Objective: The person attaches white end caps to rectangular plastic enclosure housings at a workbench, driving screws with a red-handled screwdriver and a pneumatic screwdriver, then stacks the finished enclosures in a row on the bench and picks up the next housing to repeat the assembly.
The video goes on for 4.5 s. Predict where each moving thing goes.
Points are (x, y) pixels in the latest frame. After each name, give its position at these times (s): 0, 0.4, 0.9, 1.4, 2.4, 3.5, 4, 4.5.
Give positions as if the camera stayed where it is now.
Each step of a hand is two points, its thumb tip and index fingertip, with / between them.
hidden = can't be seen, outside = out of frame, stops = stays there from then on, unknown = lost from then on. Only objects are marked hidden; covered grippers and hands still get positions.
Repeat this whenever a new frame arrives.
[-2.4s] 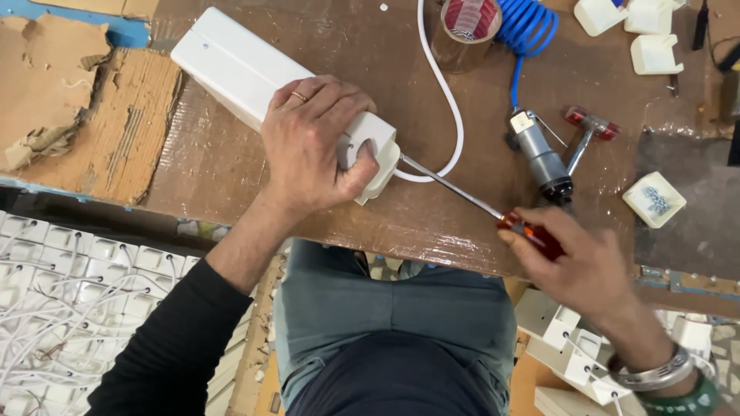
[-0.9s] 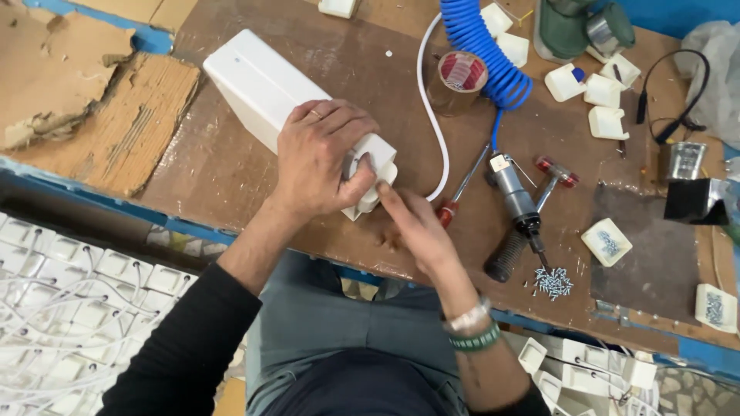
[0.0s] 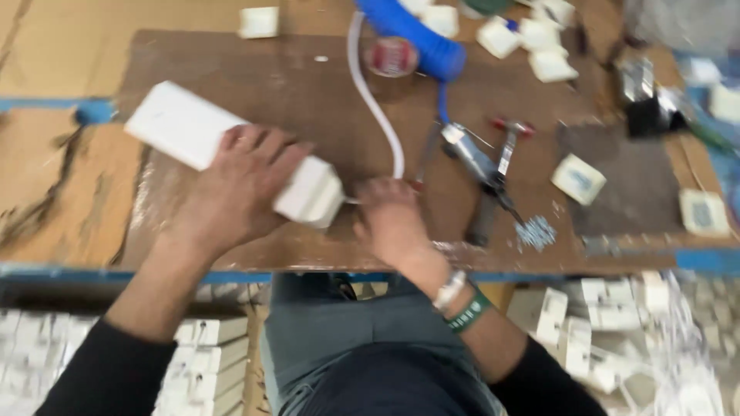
white enclosure with end cap and cord: (231, 154) (198, 211) (411, 222) outside (513, 315) (512, 293) hidden hidden
left hand: (283, 216)/(302, 144) (223, 284)/(229, 232) (470, 350)/(510, 243) outside/(702, 354) (462, 370)/(464, 332) (443, 349)/(440, 318) (396, 335)/(403, 323) (368, 370)/(360, 343)
right hand: (354, 212)/(360, 188) (319, 202)/(319, 188) unknown

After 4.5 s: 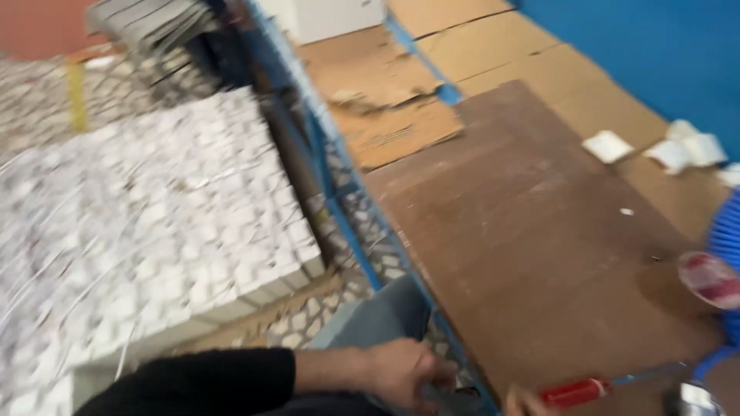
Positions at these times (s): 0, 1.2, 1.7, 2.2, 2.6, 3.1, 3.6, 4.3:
white enclosure housing with cord: (333, 17) (333, 17) (364, 27) (431, 59) (530, 106) (553, 165) (526, 200) (535, 205)
white enclosure housing with cord: hidden outside outside outside outside outside outside (383, 13)
left hand: (433, 410)/(448, 391) (361, 20)/(361, 16) (354, 30)/(343, 9) unknown

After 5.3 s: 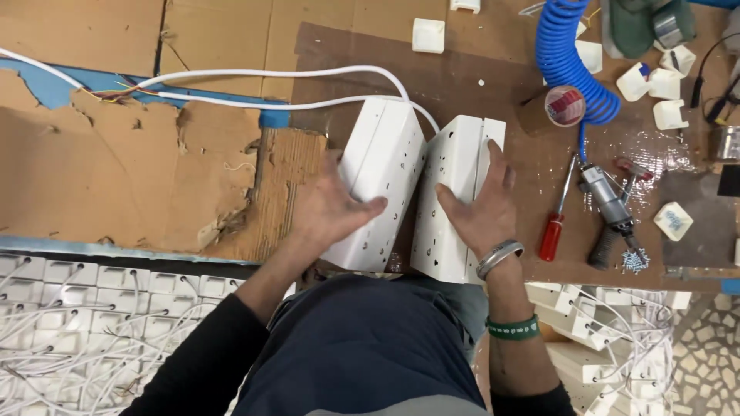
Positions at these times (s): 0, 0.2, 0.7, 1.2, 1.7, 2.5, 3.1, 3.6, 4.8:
white enclosure housing with cord: (460, 196) (458, 196) (444, 196) (442, 202) (464, 204) (439, 214) stops
white enclosure housing with cord: (376, 183) (380, 182) (388, 188) (399, 200) (394, 218) stops
white enclosure housing with cord: outside outside outside outside outside outside (259, 181) (333, 199) (350, 215)
left hand: (381, 205)/(333, 152) (387, 204)/(335, 147) (418, 216)/(362, 141) (420, 197)/(375, 169) (357, 221)/(362, 183) outside (262, 201)/(221, 189) (362, 214)/(298, 166) outside
right hand: (442, 192)/(499, 142) (439, 190)/(497, 141) (438, 192)/(491, 142) (447, 195)/(486, 144) (453, 212)/(506, 175) (446, 209)/(491, 173) (405, 188)/(455, 144) (400, 190)/(449, 145) (432, 212)/(471, 158)

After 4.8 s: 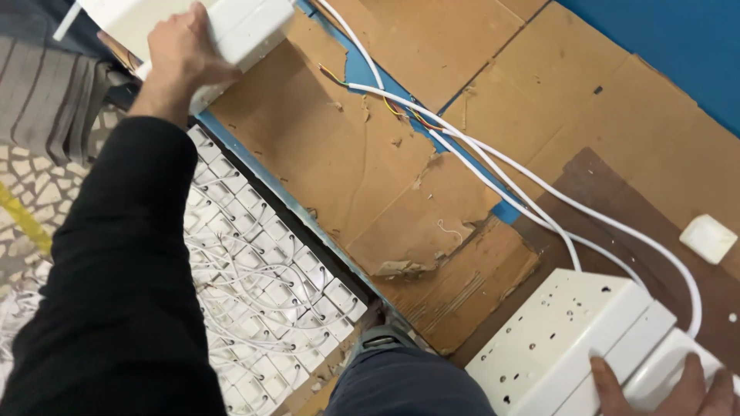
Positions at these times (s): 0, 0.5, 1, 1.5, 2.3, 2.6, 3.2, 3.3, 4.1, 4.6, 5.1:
white enclosure housing with cord: (237, 40) (454, 196) (533, 267) (547, 310) (548, 321) stops
white enclosure housing with cord: (139, 21) hidden hidden hidden hidden hidden (489, 239) (497, 243) (507, 285) stops
left hand: (229, 73)/(196, 21) (427, 202)/(397, 173) (530, 287)/(499, 221) (533, 345)/(529, 270) unknown
right hand: (602, 369)/(692, 364) (578, 323)/(670, 319) (574, 319)/(665, 317) (573, 333)/(650, 320) (517, 329)/(580, 296) (512, 310)/(575, 283) (507, 308)/(571, 279) (507, 308)/(571, 279) (480, 318)/(520, 273) (511, 320)/(528, 289) (470, 290)/(509, 247)

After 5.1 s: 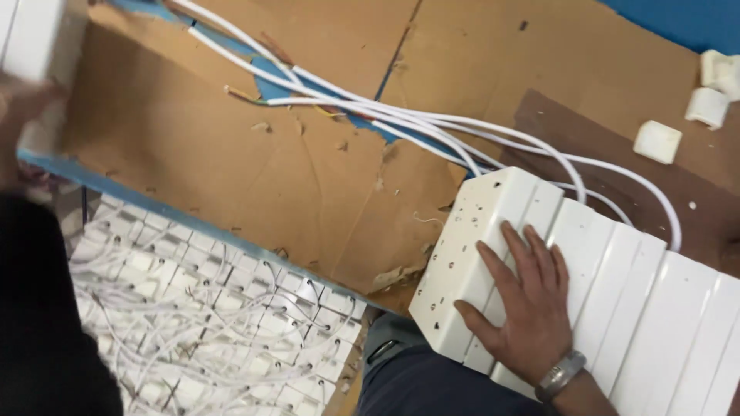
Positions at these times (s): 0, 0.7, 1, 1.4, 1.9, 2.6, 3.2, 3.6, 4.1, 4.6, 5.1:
white enclosure housing with cord: (723, 364) (723, 364) (723, 364) (723, 364) (723, 364) outside (713, 315) (688, 345) (699, 357) (710, 359) (718, 364)
white enclosure housing with cord: (40, 64) (464, 283) (527, 338) outside outside outside hidden hidden hidden hidden hidden
left hand: (101, 36)/(34, 5) (441, 293)/(386, 252) (446, 298)/(396, 248) (440, 269)/(393, 229) outside (737, 415)/outside (720, 355)/outside (692, 386)/outside (716, 393)/outside (720, 400)/outside (731, 403)/outside
right hand: (462, 303)/(484, 246) (472, 329)/(498, 277) (499, 367)/(522, 303) outside/(661, 368) outside outside (705, 362)/outside outside outside outside outside

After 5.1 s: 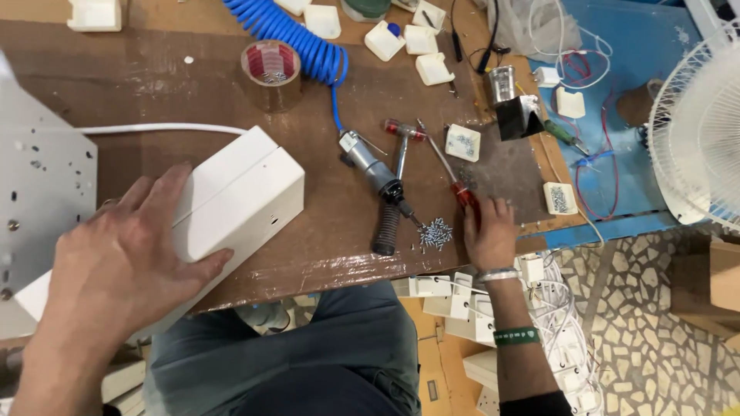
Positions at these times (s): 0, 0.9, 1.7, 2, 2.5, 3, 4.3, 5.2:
white enclosure housing with cord: (185, 231) (219, 217) (213, 217) (215, 216) (264, 218) (267, 224) (231, 229) (232, 231)
small red-headed mallet: (395, 185) (395, 185) (391, 176) (391, 178) hidden hidden (408, 294) (411, 181)
silver pneumatic screwdriver: (371, 166) (371, 166) (361, 174) (366, 180) stops
left hand: (218, 259)/(177, 167) (274, 246)/(237, 164) (295, 252)/(244, 174) (293, 247)/(242, 170) (305, 260)/(272, 180) (308, 268)/(268, 189) (306, 258)/(260, 189) (308, 254)/(265, 186)
right hand: (470, 210)/(475, 193) (360, 162)/(325, 158) (361, 233)/(390, 199) (384, 198)/(402, 180) (373, 254)/(385, 230) unknown

